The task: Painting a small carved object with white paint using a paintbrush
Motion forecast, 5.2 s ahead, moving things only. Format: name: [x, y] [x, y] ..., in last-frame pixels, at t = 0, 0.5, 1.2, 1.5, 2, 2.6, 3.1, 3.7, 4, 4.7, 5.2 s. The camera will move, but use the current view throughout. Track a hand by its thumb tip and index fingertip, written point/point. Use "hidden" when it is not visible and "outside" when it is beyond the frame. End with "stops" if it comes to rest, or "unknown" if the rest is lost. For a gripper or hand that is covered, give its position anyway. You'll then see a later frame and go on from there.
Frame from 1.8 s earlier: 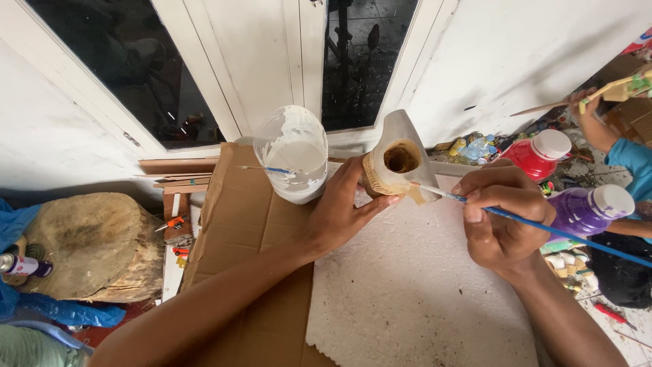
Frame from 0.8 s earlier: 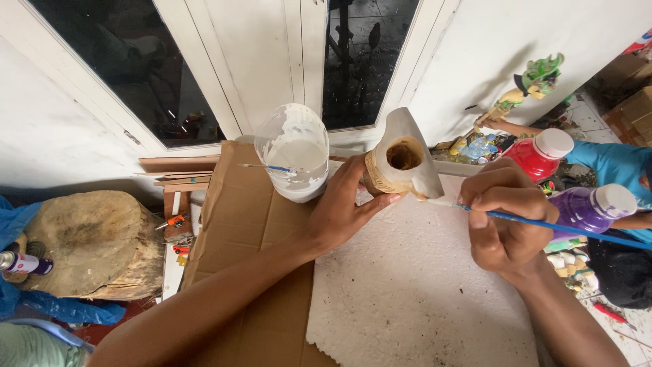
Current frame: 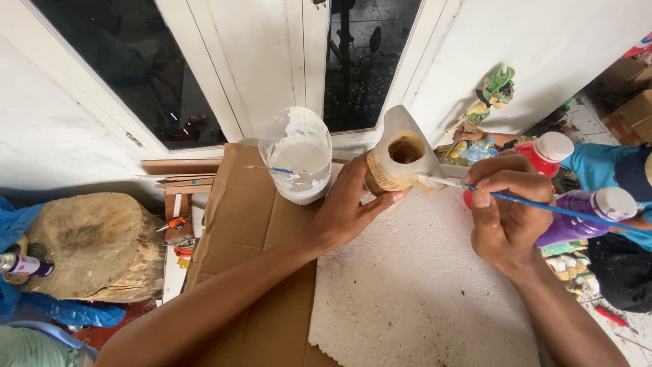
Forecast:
long blue paintbrush: [535, 205] [540, 200] [541, 195] [535, 195] [536, 187] [533, 184] [543, 191] [547, 198] [545, 195] [515, 192] [523, 192]
left hand: [400, 195]/[385, 153] [400, 195]/[388, 156] [392, 193]/[381, 154] [396, 191]/[379, 152] [391, 202]/[376, 155] [397, 202]/[370, 154] stops
right hand: [481, 190]/[487, 189] [487, 183]/[494, 183] [492, 179]/[493, 180] [481, 180]/[486, 175] [484, 168]/[486, 165] [486, 162]/[480, 160] [487, 167]/[485, 163] [498, 171]/[490, 169] [500, 171]/[490, 170] [472, 170]/[468, 167] [481, 165]/[471, 162]

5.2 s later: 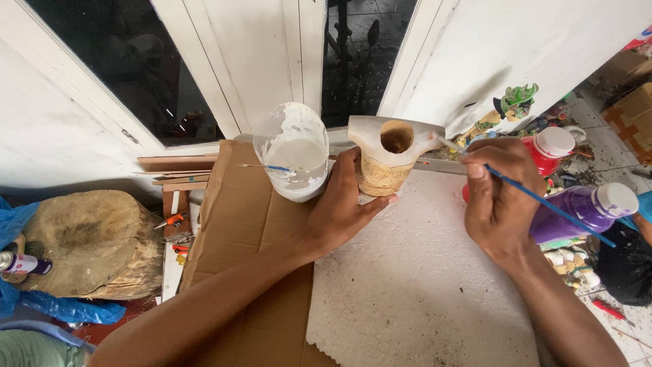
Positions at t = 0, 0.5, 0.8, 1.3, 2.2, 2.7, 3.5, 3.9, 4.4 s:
long blue paintbrush: [524, 190] [537, 186] [524, 186] [524, 192] [519, 196] [527, 196] [522, 193] stops
right hand: [480, 162]/[470, 159] [491, 154]/[481, 153] [478, 159]/[471, 157] [478, 164]/[470, 163] [476, 166]/[471, 163] [485, 165]/[477, 160] [480, 168]/[472, 163] stops

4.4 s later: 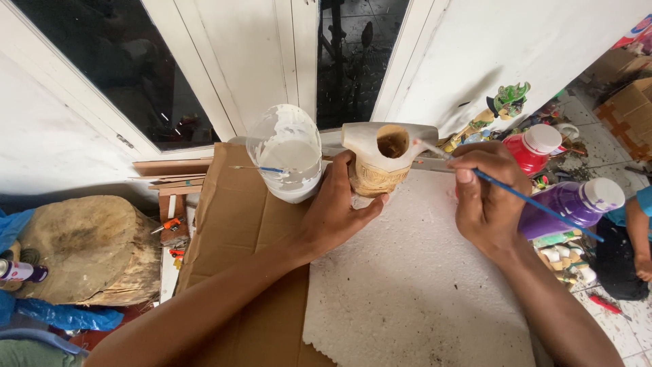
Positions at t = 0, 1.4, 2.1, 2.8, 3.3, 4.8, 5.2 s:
long blue paintbrush: [508, 190] [505, 191] [523, 176] [500, 204] [501, 208] [501, 192] [492, 196]
right hand: [467, 166]/[460, 162] [470, 174]/[456, 165] [487, 156]/[473, 147] [461, 185]/[450, 178] [461, 180]/[452, 174] [472, 163]/[455, 160] [460, 169]/[439, 165]

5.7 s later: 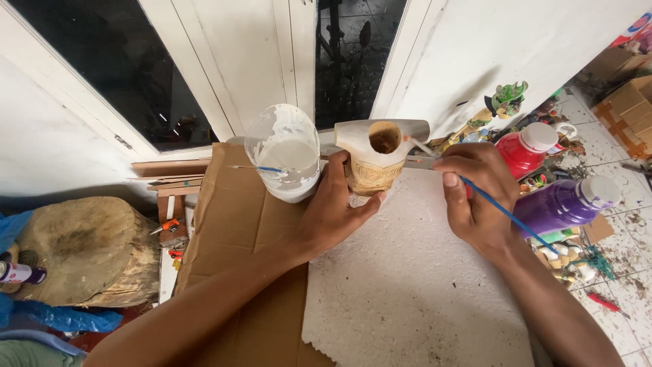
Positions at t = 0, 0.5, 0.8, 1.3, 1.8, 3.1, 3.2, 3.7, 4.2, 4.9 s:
long blue paintbrush: [483, 194] [491, 180] [496, 187] [503, 185] [511, 183] [489, 193] [500, 187] [513, 185] [517, 194] [506, 195]
right hand: [454, 169]/[436, 164] [463, 160]/[446, 155] [464, 167]/[450, 161] [469, 162]/[456, 157] [477, 158]/[462, 153] [458, 171]/[444, 162] [470, 163]/[457, 157] [478, 159]/[464, 156] [478, 168]/[462, 167] [466, 170]/[450, 169]

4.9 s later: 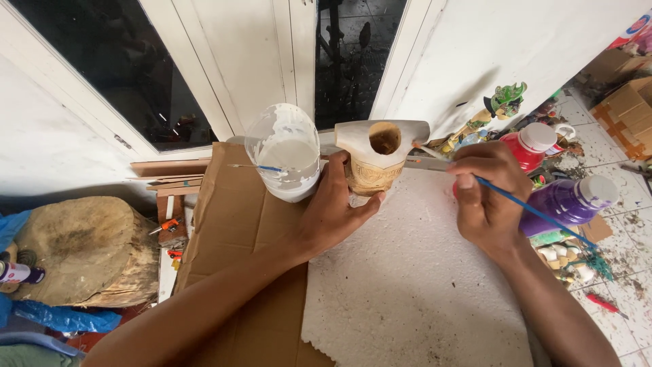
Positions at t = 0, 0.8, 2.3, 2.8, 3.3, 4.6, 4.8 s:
long blue paintbrush: [505, 195] [512, 187] [515, 192] [507, 198] [509, 183] [526, 177] [505, 187]
right hand: [466, 169]/[450, 169] [477, 160]/[461, 157] [480, 169]/[464, 167] [472, 173]/[454, 172] [476, 160]/[456, 160] [494, 155]/[487, 154] [473, 162]/[467, 162]

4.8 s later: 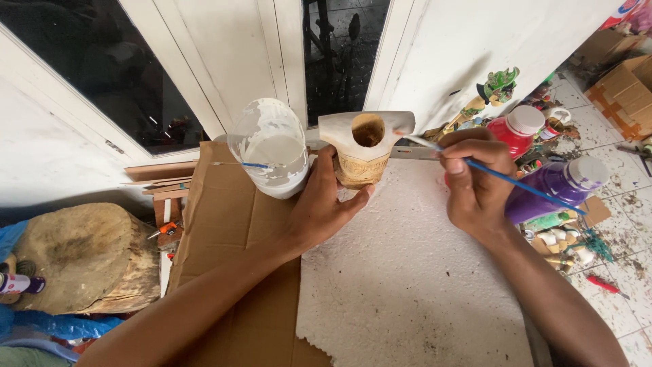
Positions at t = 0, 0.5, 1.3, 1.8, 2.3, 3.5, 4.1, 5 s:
long blue paintbrush: [491, 172] [482, 175] [485, 179] [475, 179] [476, 181] [501, 179] [489, 176] [504, 173]
right hand: [459, 149]/[453, 149] [449, 154]/[441, 156] [448, 158]/[443, 159] [441, 155]/[434, 159] [438, 161]/[430, 163] [467, 150]/[456, 152] [455, 148]/[444, 150] [466, 145]/[457, 148]

